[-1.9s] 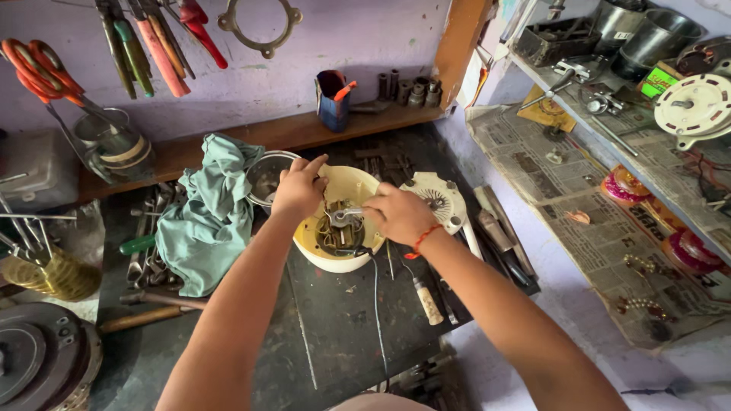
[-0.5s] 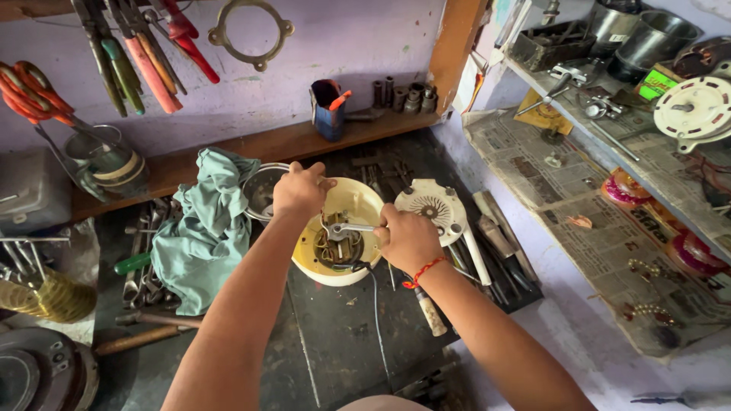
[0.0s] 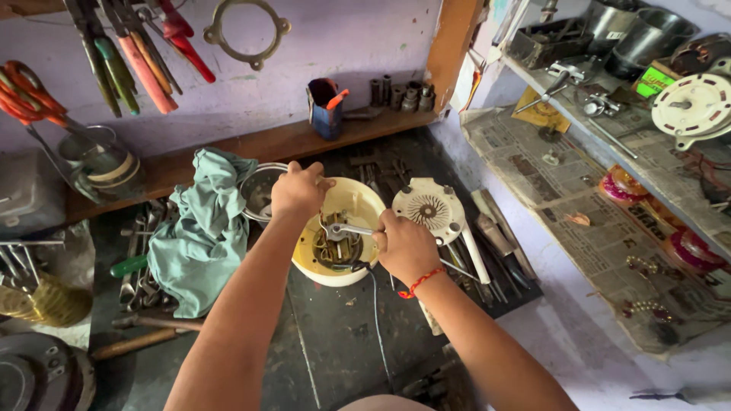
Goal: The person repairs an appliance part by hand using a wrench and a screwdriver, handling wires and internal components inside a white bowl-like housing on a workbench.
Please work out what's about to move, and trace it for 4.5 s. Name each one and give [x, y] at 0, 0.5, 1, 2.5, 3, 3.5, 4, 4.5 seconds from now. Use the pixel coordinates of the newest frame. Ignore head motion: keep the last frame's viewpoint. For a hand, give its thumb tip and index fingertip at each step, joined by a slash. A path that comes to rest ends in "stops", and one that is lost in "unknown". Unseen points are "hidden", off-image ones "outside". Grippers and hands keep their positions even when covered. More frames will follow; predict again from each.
silver ring wrench: [368, 232] [364, 221] [357, 212] [370, 200] [367, 197] [368, 199] [374, 208] [374, 203]
right hand: [375, 234]/[384, 228] [372, 223]/[378, 220] [356, 214]/[379, 205] [351, 208]/[359, 203] [352, 215]/[361, 200] [351, 214]/[365, 200] [357, 216]/[372, 205] [354, 217]/[365, 207]

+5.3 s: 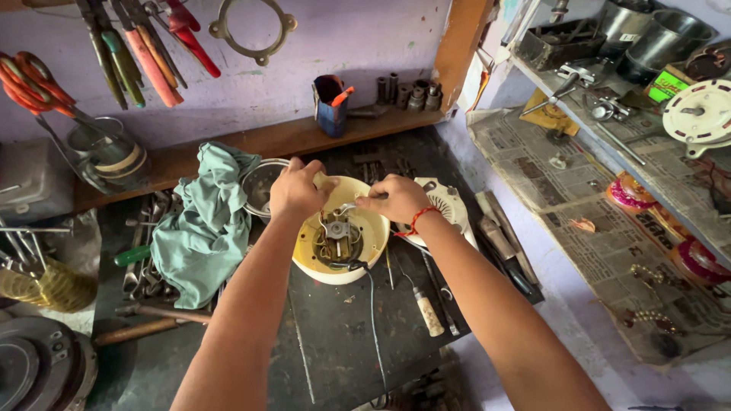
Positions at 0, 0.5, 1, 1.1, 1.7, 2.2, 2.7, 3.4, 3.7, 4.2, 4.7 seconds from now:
silver ring wrench: [375, 200] [386, 170] [415, 204] [424, 212] [429, 225] stops
yellow-handled screwdriver: [388, 259] [388, 259] [388, 259] [388, 259] [402, 210] [371, 154] [369, 160] [359, 176] [357, 175] [351, 176] [341, 170]
left hand: [336, 183]/[322, 173] [336, 234]/[335, 221] [335, 228]/[339, 222] [335, 229]/[339, 225] [341, 227]/[342, 220] [316, 200]/[324, 182] [322, 187]/[322, 182] [332, 207]/[335, 197] stops
right hand: [360, 206]/[374, 201] [393, 173]/[400, 185] [418, 226]/[422, 206] [410, 237]/[410, 221] [385, 233]/[395, 226] [355, 176]/[369, 141] [353, 176]/[358, 165] [351, 182]/[355, 162] [349, 186]/[353, 157] [344, 187]/[348, 154] [330, 183]/[329, 161]

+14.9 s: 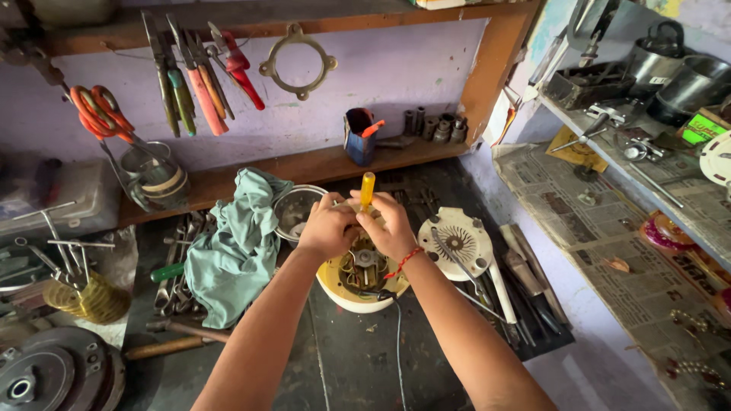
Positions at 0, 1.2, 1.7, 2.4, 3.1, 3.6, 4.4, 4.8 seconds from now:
right hand: [361, 215]/[354, 195] [357, 213]/[359, 203] [359, 214]/[358, 199] [359, 212]/[359, 201] [360, 188]/[346, 162] [354, 186]/[353, 175] [358, 180]/[348, 161] [350, 180]/[349, 166]

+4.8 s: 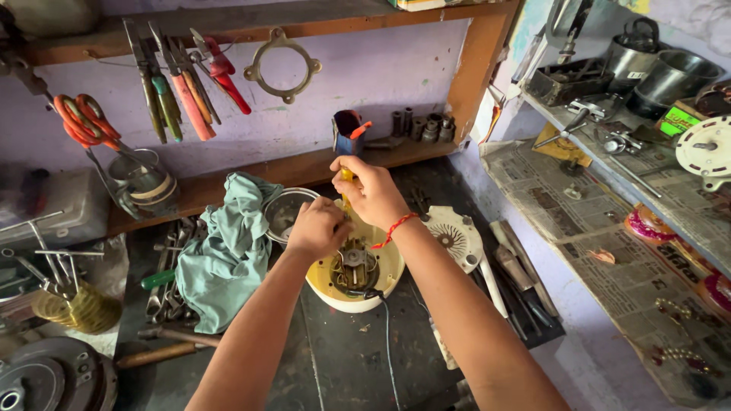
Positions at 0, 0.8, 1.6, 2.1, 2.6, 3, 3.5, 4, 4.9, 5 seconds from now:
yellow-handled screwdriver: [346, 195] [345, 200] [360, 210] [380, 212] [382, 225] [381, 219] [398, 219] [391, 224] [386, 193] [385, 197]
left hand: [352, 230]/[343, 227] [348, 229]/[343, 230] [351, 240]/[350, 235] [344, 240]/[353, 235] [343, 236]/[348, 227] [344, 236]/[346, 230] [342, 236]/[347, 231] [341, 237]/[345, 231] [311, 244]/[317, 224] [305, 246]/[310, 226]
right hand: [337, 182]/[336, 168] [330, 190]/[344, 173] [354, 223]/[348, 208] [367, 226]/[364, 214] [371, 242]/[369, 229] [366, 235]/[367, 226] [382, 226]/[387, 223] [375, 231]/[380, 226] [372, 203]/[375, 198] [372, 202]/[373, 197]

